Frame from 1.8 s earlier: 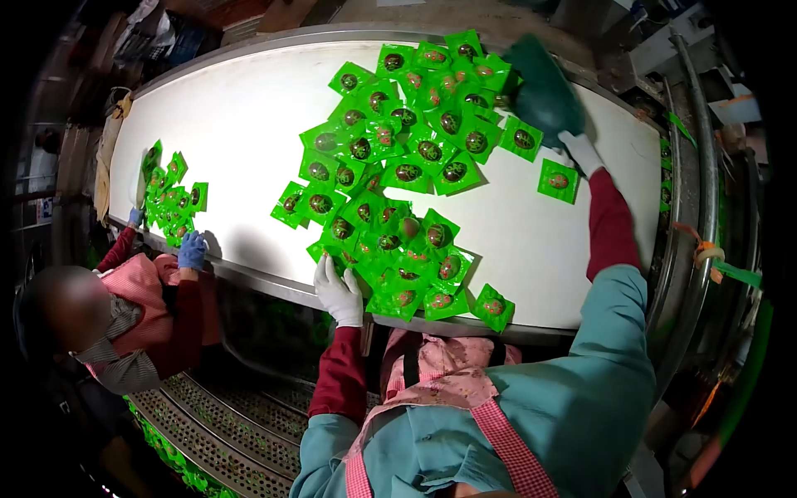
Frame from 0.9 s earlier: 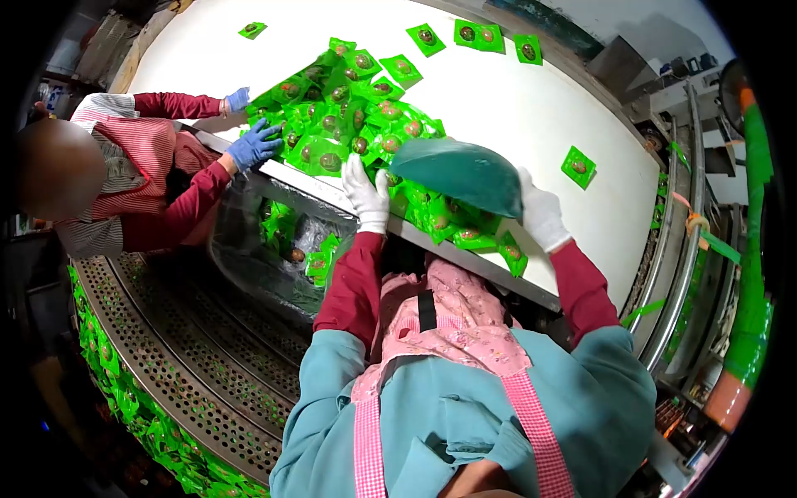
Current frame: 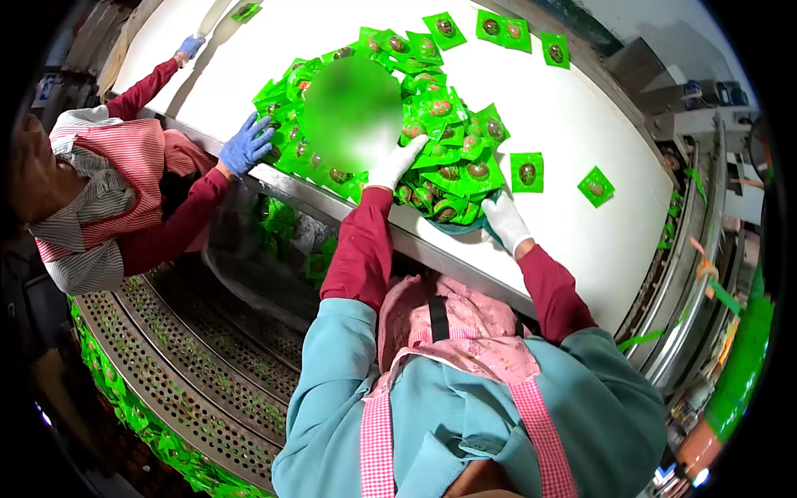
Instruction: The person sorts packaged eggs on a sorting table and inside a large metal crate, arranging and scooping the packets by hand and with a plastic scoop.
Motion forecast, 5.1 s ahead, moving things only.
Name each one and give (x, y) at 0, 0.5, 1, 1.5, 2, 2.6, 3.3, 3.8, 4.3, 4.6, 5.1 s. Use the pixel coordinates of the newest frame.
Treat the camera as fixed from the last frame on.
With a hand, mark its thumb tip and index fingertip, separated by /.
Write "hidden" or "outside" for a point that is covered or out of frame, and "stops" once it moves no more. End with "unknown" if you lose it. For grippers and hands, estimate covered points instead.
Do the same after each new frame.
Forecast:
dark green plastic scoop: (461, 217) (463, 233) (462, 271) (325, 386) outside outside outside outside outside stops
bunch of green egg packets: (451, 168) (450, 187) (446, 182) (223, 290) (203, 474) (279, 487) (294, 482) stops
left hand: (422, 140)/(399, 119) (434, 150)/(411, 129) (410, 181)/(381, 160) (179, 378)/(154, 373) outside outside outside outside outside outside outside
right hand: (486, 203)/(486, 205) (482, 227)/(475, 230) (478, 258)/(473, 257) (319, 384)/(330, 378) outside outside outside (211, 493)/(192, 484) (216, 495)/(194, 487) stops

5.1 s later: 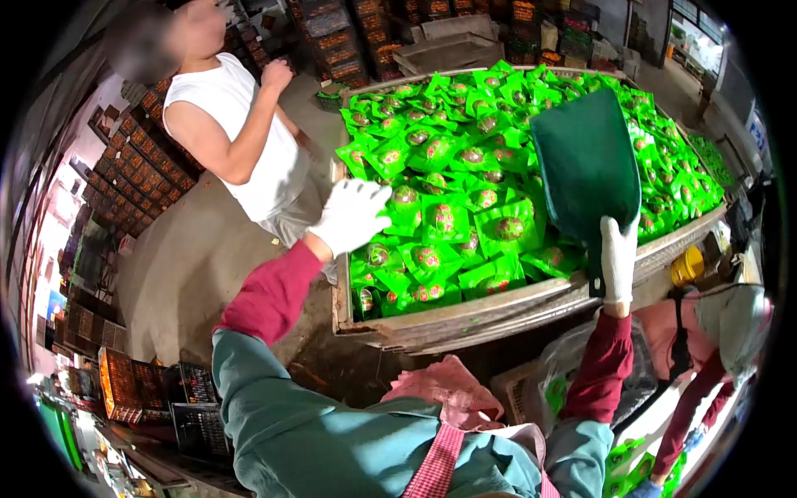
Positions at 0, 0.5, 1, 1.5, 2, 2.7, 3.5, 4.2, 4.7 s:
dark green plastic scoop: (588, 167) (624, 167) (596, 365) (620, 394) outside outside (596, 495) outside outside
left hand: (384, 219)/(384, 190) (462, 179)/(464, 142) (510, 258)/(537, 220) (588, 229)/(615, 222) (633, 368)/(648, 370) (598, 467)/(613, 458) (606, 469)/(621, 460) (598, 487)/(614, 476) outside/(606, 491)
right hand: (609, 217)/(627, 191) (628, 222)/(638, 212) (587, 417)/(599, 405) (578, 435)/(562, 439) outside outside outside outside outside

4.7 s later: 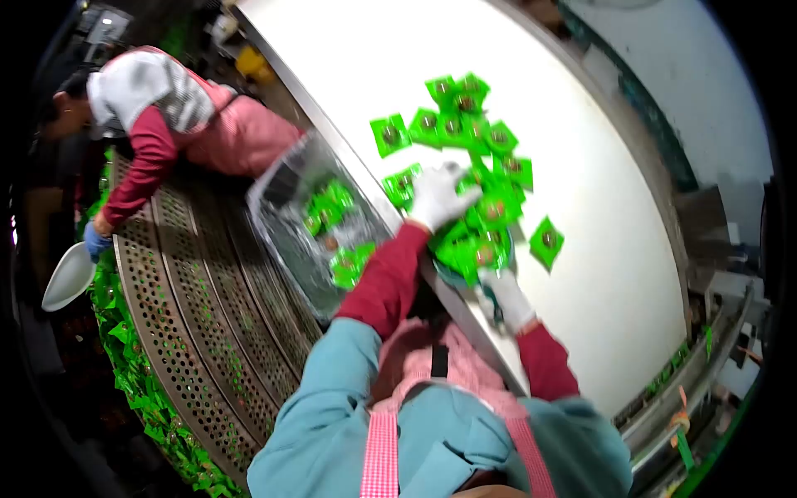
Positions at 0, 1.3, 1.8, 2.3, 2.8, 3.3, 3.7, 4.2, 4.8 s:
dark green plastic scoop: (476, 259) (193, 493) (187, 482) (150, 459) (119, 433) (137, 432) (132, 427) (132, 426) (124, 420)
bunch of green egg packets: (476, 222) (170, 480) (200, 497) outside (206, 493) (206, 493) (206, 493) (197, 473) (193, 464)
left hand: (479, 194)/(466, 173) (148, 467)/(151, 456) outside (228, 493)/(209, 484) outside outside outside (229, 495)/(221, 488) (201, 451)/(183, 440)
right hand: (484, 276)/(483, 285) outside/(186, 483) (165, 480)/(163, 468) (122, 451)/(110, 442) (124, 418)/(124, 409) (158, 426)/(147, 409) (154, 422)/(142, 406) (154, 424)/(141, 404) (150, 419)/(139, 401)

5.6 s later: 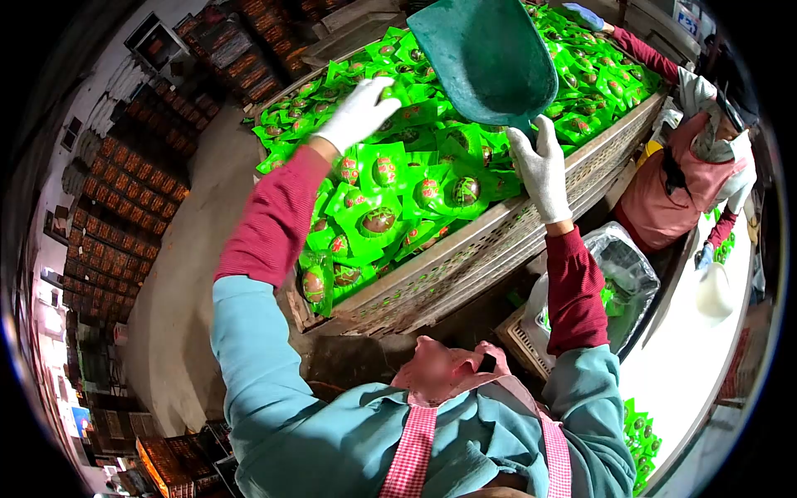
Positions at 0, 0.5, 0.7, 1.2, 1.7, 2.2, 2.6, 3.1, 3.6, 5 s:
dark green plastic scoop: (486, 62) (483, 66) (479, 68) (472, 62) (475, 62) (498, 56) (524, 49) (524, 53) (520, 49) (617, 231)
left hand: (400, 106)/(394, 84) (357, 120)/(360, 108) (340, 148)/(339, 143) (290, 172)/(292, 159) (290, 152)/(280, 133) (352, 129)/(356, 114) (377, 119)/(372, 106) (360, 101)/(366, 90) (339, 87)/(340, 85) (444, 189)/(461, 147)
right hand: (511, 132)/(523, 118) (509, 132)/(523, 120) (508, 132)/(520, 120) (509, 134)/(522, 121) (509, 134)/(521, 121) (520, 131)/(531, 120) (530, 127)/(544, 117) (529, 131)/(544, 118) (530, 132)/(544, 118) (582, 308)/(576, 314)

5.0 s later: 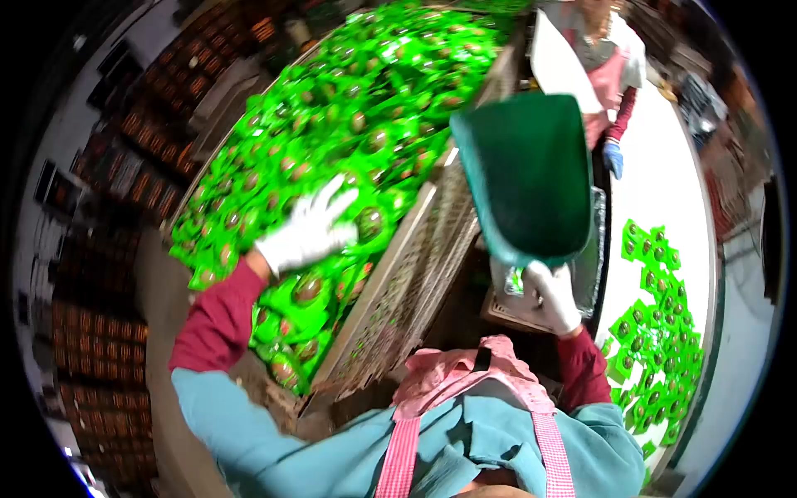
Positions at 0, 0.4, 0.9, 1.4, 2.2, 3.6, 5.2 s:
dark green plastic scoop: (526, 181) (599, 269) (605, 281) (497, 343) (462, 344) (490, 343) (509, 378)
single green egg packet: hidden hidden hidden hidden (490, 338) (485, 330) (476, 359)
left hand: (349, 232)/(347, 186) (379, 220)/(381, 173) (400, 263)/(425, 214) (274, 339)/(268, 310) (331, 347)/(318, 322) (330, 391)/(329, 385) (472, 348)/(474, 353)
right hand: (531, 266)/(529, 273) (576, 322)/(579, 317) (580, 323)/(579, 330) (510, 378)/(519, 370) (459, 354)/(461, 357) (482, 364)/(487, 367) (495, 393)/(492, 394)

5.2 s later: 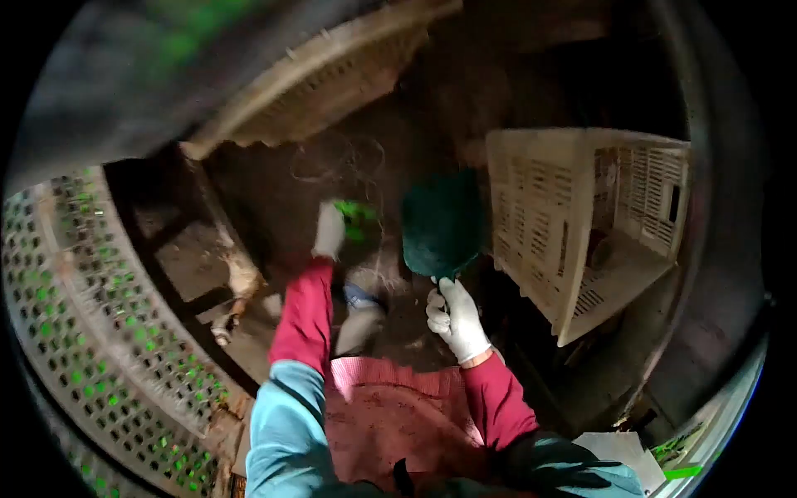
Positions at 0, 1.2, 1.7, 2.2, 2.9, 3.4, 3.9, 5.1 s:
dark green plastic scoop: (442, 224) outside hidden hidden hidden hidden hidden (720, 389)
single green egg packet: (354, 220) outside hidden hidden hidden hidden hidden hidden
left hand: (336, 205)/(347, 206) outside outside unknown
right hand: (444, 282)/(440, 287) outside unknown

